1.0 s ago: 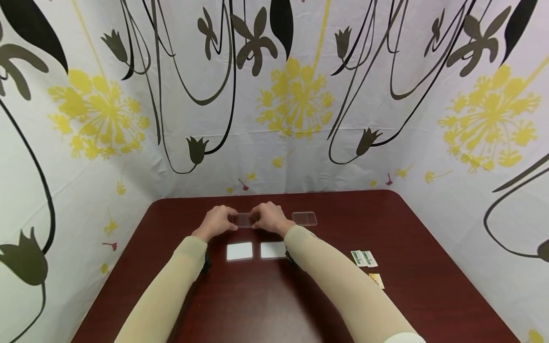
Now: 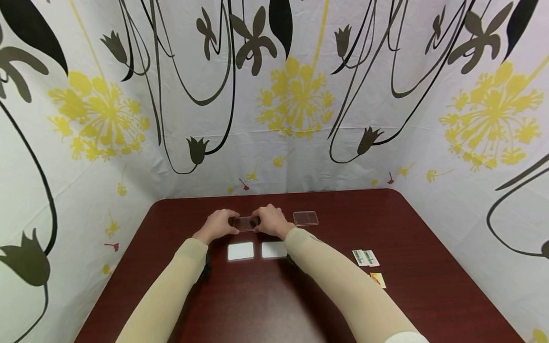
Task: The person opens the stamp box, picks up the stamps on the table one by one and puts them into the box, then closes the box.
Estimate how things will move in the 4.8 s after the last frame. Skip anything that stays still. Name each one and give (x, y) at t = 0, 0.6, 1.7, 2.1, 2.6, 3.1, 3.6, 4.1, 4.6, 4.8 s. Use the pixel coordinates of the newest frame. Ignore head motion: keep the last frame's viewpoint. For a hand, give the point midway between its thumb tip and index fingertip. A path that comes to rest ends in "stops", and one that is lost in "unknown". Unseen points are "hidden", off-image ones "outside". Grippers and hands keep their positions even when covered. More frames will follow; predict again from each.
left hand: (245, 223) (245, 222) (284, 237) (291, 243) (302, 244) (307, 245) (310, 246) stops
right hand: (256, 225) (262, 224) (294, 237) (316, 238) (360, 241) (366, 252) (360, 253) (362, 256) (362, 252) (363, 249)

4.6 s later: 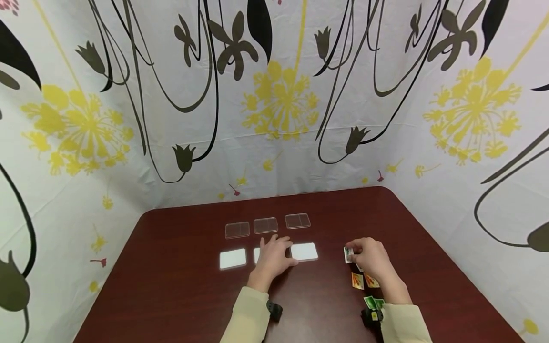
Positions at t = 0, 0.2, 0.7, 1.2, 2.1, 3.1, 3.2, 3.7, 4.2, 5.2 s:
white and green stamp: (349, 254) (349, 251) (347, 245) (340, 237) (317, 237) (311, 248) stops
right hand: (353, 252) (354, 249) (352, 242) (346, 236) (324, 235) (315, 248) (315, 249) (315, 249) (315, 249) (320, 241)

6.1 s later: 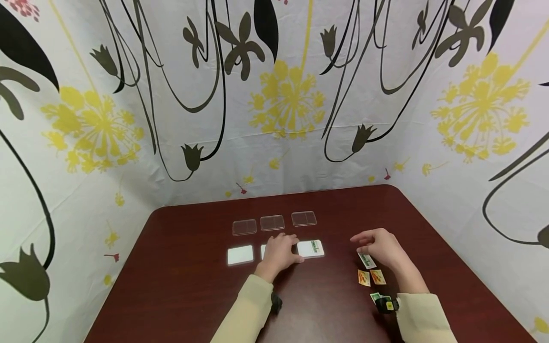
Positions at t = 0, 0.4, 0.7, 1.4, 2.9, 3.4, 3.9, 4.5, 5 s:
white and green stamp: (366, 260) (366, 260) (367, 260) (361, 260) (350, 245) (332, 246) (319, 245) (309, 245) (303, 247)
right hand: (360, 247) (367, 256) (368, 260) (368, 263) (354, 243) (337, 244) (324, 240) (312, 241) (308, 242)

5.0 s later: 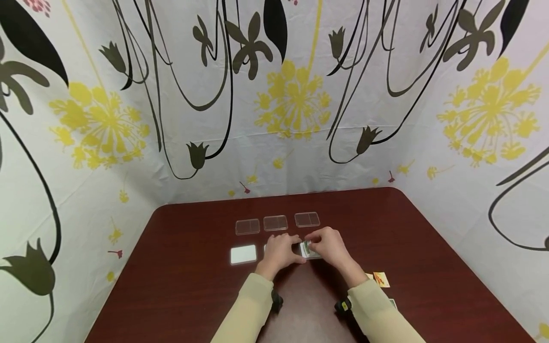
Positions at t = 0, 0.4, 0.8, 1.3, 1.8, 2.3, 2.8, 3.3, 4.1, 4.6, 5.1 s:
left hand: (309, 249) (309, 250) (308, 250) (309, 250) (309, 251) (309, 251) (308, 250) (291, 249) (276, 253) stops
right hand: (312, 243) (312, 243) (312, 243) (312, 244) (312, 245) (314, 239) (325, 235) (346, 246) (366, 273) (369, 273) (370, 279)

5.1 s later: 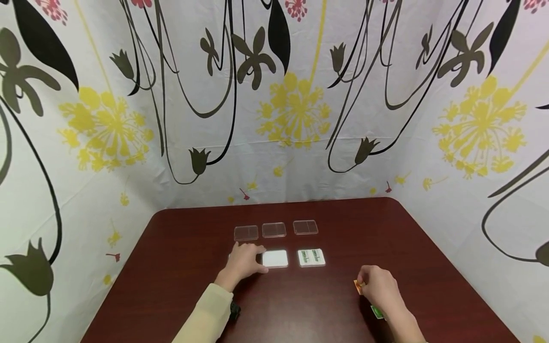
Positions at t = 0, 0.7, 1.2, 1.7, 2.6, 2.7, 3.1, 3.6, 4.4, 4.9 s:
orange stamp: (359, 286) (358, 283) (343, 261) (312, 251) (282, 255) stops
right hand: (367, 285) (362, 281) (349, 258) (317, 249) (287, 254) (287, 255) (287, 255) (288, 256) (296, 249) (340, 249)

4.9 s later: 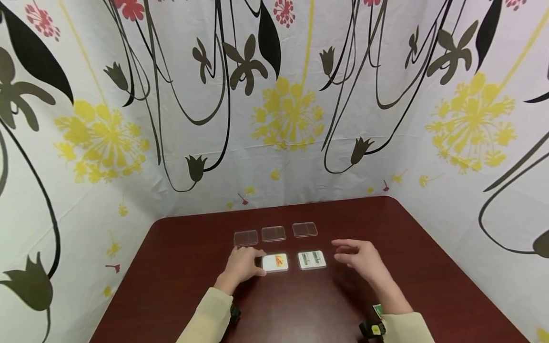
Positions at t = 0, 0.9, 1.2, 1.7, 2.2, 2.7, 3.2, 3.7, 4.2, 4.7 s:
orange stamp: (380, 287) (380, 288) (379, 286) (383, 286) (384, 278) (382, 275) (377, 265) (344, 258) (310, 250) (283, 249)
right hand: (338, 249) (384, 280) (383, 280) (385, 281) (383, 276) (382, 272) (378, 262) (347, 255) (314, 249) (287, 248)

